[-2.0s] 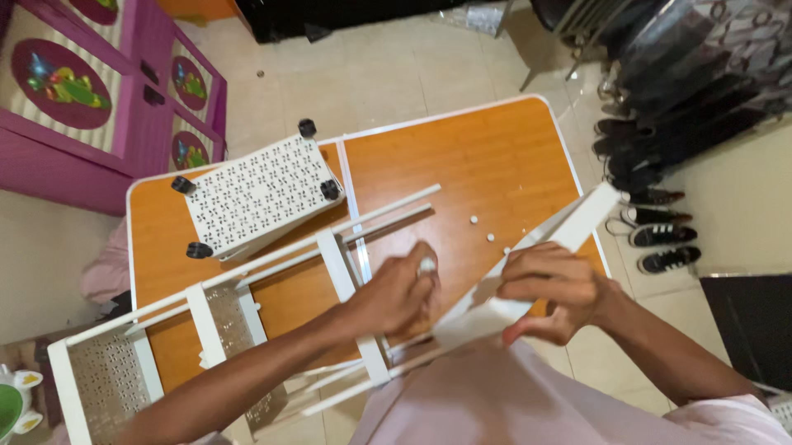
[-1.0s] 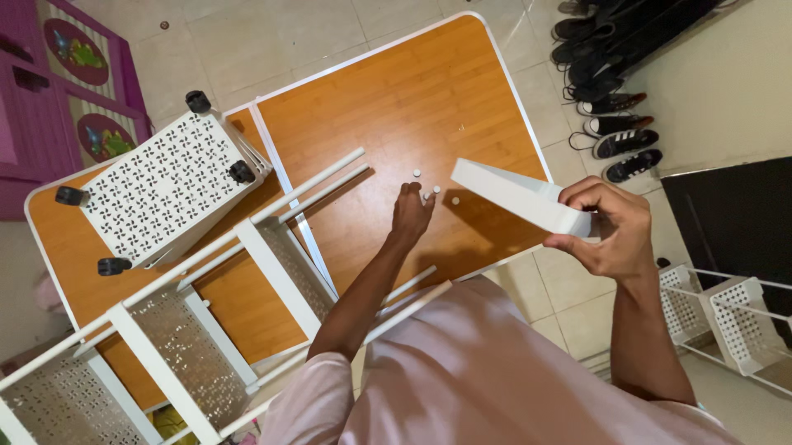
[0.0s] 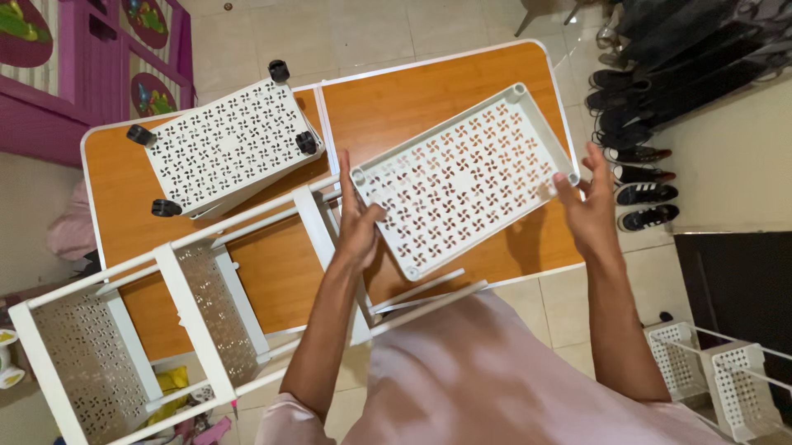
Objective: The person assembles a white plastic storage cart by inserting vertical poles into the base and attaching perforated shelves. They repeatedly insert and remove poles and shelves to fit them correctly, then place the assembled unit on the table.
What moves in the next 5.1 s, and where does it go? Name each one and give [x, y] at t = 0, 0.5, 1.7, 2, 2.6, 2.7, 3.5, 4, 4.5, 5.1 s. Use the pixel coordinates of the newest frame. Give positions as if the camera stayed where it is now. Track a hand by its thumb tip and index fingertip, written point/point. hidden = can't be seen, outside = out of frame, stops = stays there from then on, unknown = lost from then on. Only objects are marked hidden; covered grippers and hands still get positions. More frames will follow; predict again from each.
shallow white perforated tray: [463, 180] [491, 70] [475, 106] [470, 111] stops
white three-shelf cart frame: [200, 315] [200, 315] [200, 315] [200, 315] [195, 335] [190, 336] [192, 330] stops
white plastic pole: [327, 183] [327, 183] [327, 183] [327, 183] [367, 175] [366, 175] [373, 177] [373, 176] [375, 177] [385, 166]
left hand: [383, 215]/[344, 150] [421, 75]/[409, 60] [400, 101]/[403, 102] [329, 150]/[323, 132] [316, 202]/[308, 189] [315, 201]/[307, 189] [319, 203]/[317, 194] [322, 203]/[316, 197] [324, 201]/[317, 198] [329, 199]/[327, 191]
right hand: [557, 175]/[589, 145] [579, 95]/[577, 86] [551, 107]/[558, 93] [472, 125]/[475, 109] [329, 200]/[314, 187] [324, 198]/[311, 188] [327, 204]/[329, 194] [327, 203]/[332, 195] [329, 204]/[331, 193] [338, 195]/[337, 182]

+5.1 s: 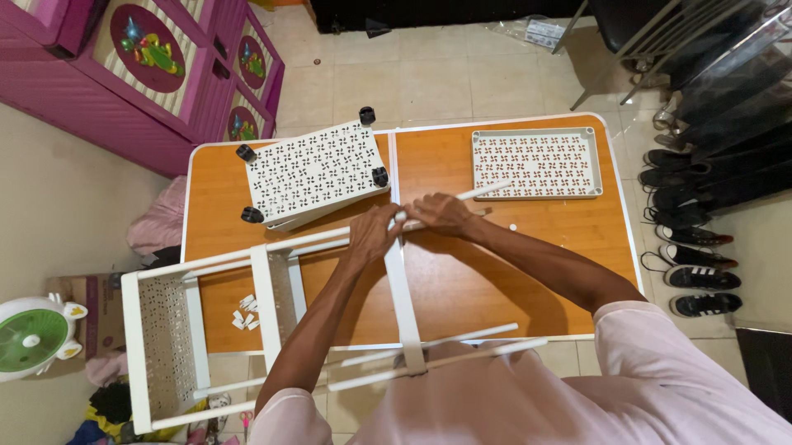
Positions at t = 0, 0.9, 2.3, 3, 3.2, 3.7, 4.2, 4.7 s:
white plastic pole: [458, 198] [541, 184] [529, 195] [529, 195] [529, 195] [529, 195] [529, 195] hidden
white plastic pole: [486, 354] [486, 354] [480, 339] [483, 333] [484, 333] [483, 326] stops
left hand: [402, 220]/[400, 213] [430, 212]/[425, 200] [432, 354]/[426, 325] [424, 338]/[404, 310] [424, 331]/[403, 305] [432, 346]/[425, 322] [431, 343]/[421, 329] [430, 346]/[424, 323]
right hand: [407, 220]/[407, 208] [498, 189]/[493, 180] [443, 354]/[431, 336] [441, 356]/[436, 342] [440, 354]/[436, 340] [440, 346]/[433, 332] [440, 343]/[430, 328] [431, 342]/[433, 340]

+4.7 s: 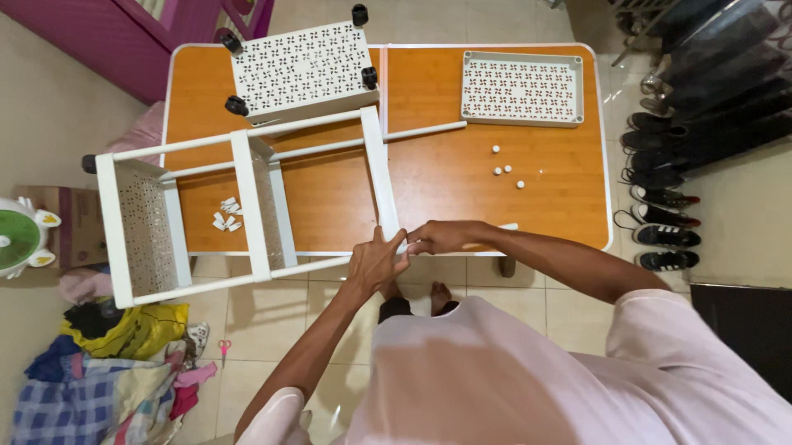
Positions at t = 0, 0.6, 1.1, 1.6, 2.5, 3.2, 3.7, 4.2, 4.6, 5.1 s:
white three-shelf cart frame: [256, 203] [253, 199] [254, 197] [239, 192] [235, 199] [230, 200] [227, 191] [205, 193] [190, 194] [180, 189]
white plastic pole: [462, 237] [459, 230] [461, 228] [510, 204] [546, 94] [518, 112] stops
white plastic pole: [426, 130] [426, 130] [426, 130] [426, 130] [426, 130] [426, 130] [411, 135] [410, 150] [409, 154] [411, 165]
left hand: [407, 254]/[403, 232] [406, 253]/[401, 234] [406, 249]/[404, 234] [383, 243]/[377, 227] [385, 257]/[385, 222] [379, 259]/[362, 223] [379, 250]/[363, 208] [370, 209]/[352, 173] [358, 191]/[341, 162] [355, 172]/[336, 139]
right hand: [409, 251]/[411, 253] [416, 251]/[416, 233] [419, 245]/[419, 234] [470, 204]/[470, 197] [515, 98]/[505, 86] [489, 101]/[487, 91] [408, 275]/[397, 252] [394, 257]/[391, 245] [390, 256]/[387, 243] [386, 251]/[381, 237]

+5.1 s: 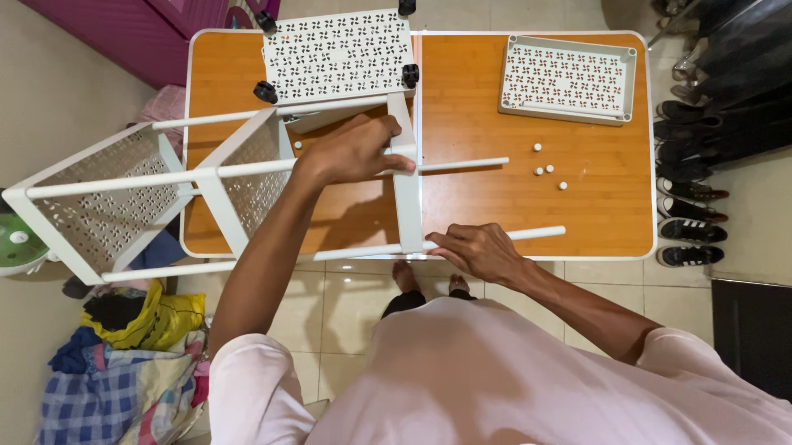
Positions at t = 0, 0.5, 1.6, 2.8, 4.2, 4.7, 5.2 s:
white three-shelf cart frame: [233, 188] [225, 188] [237, 165] [258, 149] [254, 151] stops
white plastic pole: [495, 239] [503, 236] [498, 213] [514, 192] [508, 190] [515, 193] [514, 185]
white plastic pole: [464, 164] [467, 178] hidden hidden [464, 210] stops
left hand: [412, 172]/[389, 136] [416, 152]/[401, 139] [416, 124]/[401, 92] [427, 204]/[404, 177] [425, 207]/[423, 150] stops
right hand: [436, 254]/[431, 239] [441, 253]/[435, 237] [434, 223]/[431, 209] [439, 202]/[441, 188] [440, 200]/[460, 190] [436, 208]/[452, 199] [447, 196]/[459, 186]

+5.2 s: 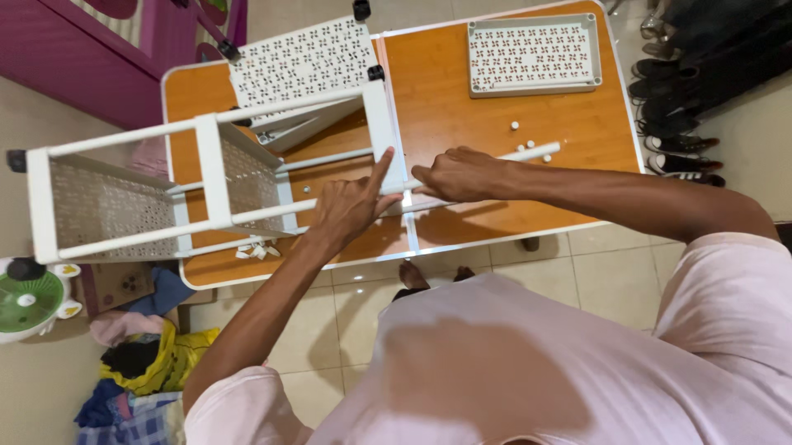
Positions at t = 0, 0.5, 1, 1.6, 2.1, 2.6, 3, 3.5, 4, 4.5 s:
white three-shelf cart frame: [225, 177] [220, 174] [221, 171] [219, 173] [218, 182] [218, 183] [221, 188] [215, 189] [203, 188] [195, 174]
white plastic pole: [486, 164] [517, 133] [560, 71] [542, 71] stops
white plastic pole: [427, 205] [427, 205] [427, 205] [427, 205] [427, 205] [447, 198] [446, 205] [446, 210] [450, 209] [455, 208]
left hand: [399, 202]/[388, 148] [396, 200]/[383, 143] [397, 194]/[386, 143] [388, 238]/[389, 229] [385, 228]/[372, 207] [391, 225]/[388, 219] [398, 231]/[390, 231] [396, 225]/[385, 219] [403, 228]/[389, 227] [404, 229]/[389, 229]
right hand: [423, 187]/[434, 175] [474, 154]/[485, 142] [529, 79]/[516, 70] [513, 78]/[503, 73] [502, 89]/[496, 79] [428, 209]/[422, 191] [411, 230]/[407, 215] [404, 225]/[403, 219] stops

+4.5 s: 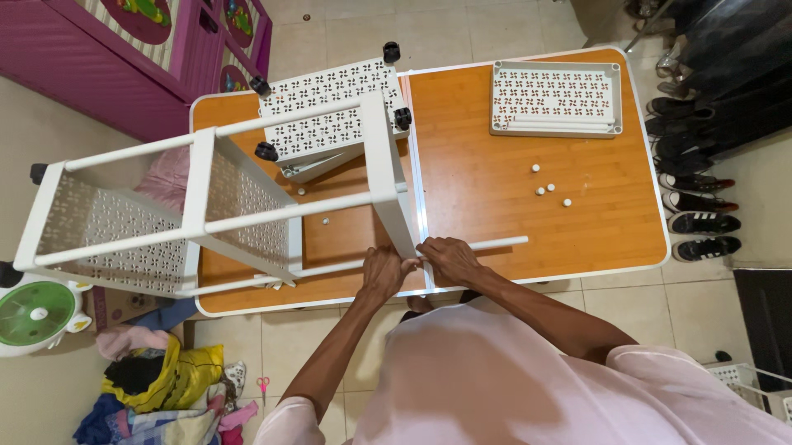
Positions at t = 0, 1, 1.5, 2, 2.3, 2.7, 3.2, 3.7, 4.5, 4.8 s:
white three-shelf cart frame: [225, 201] [210, 183] [221, 197] [245, 195] [246, 197] [250, 194] [256, 198] [262, 197] [264, 206] [260, 208]
white plastic pole: [475, 246] [500, 249] [505, 251] [504, 255] [506, 254] [509, 255] [514, 251] [520, 247] [525, 240] [522, 240]
left hand: [422, 262]/[406, 260] [437, 270]/[404, 269] [433, 274]/[402, 271] [434, 275]/[405, 271] [435, 275]/[401, 242] [434, 278]/[435, 232] [432, 276]/[433, 244] [428, 275]/[427, 251] [431, 272]/[427, 250] [428, 270]/[428, 244]
right hand: [425, 260]/[419, 249] [445, 264]/[437, 252] [451, 268]/[437, 254] [449, 271]/[439, 257] [448, 271]/[440, 257] [442, 275]/[441, 259] [442, 274]/[442, 257] [440, 273]/[445, 259] [449, 267]/[443, 252] [443, 267]/[447, 252]

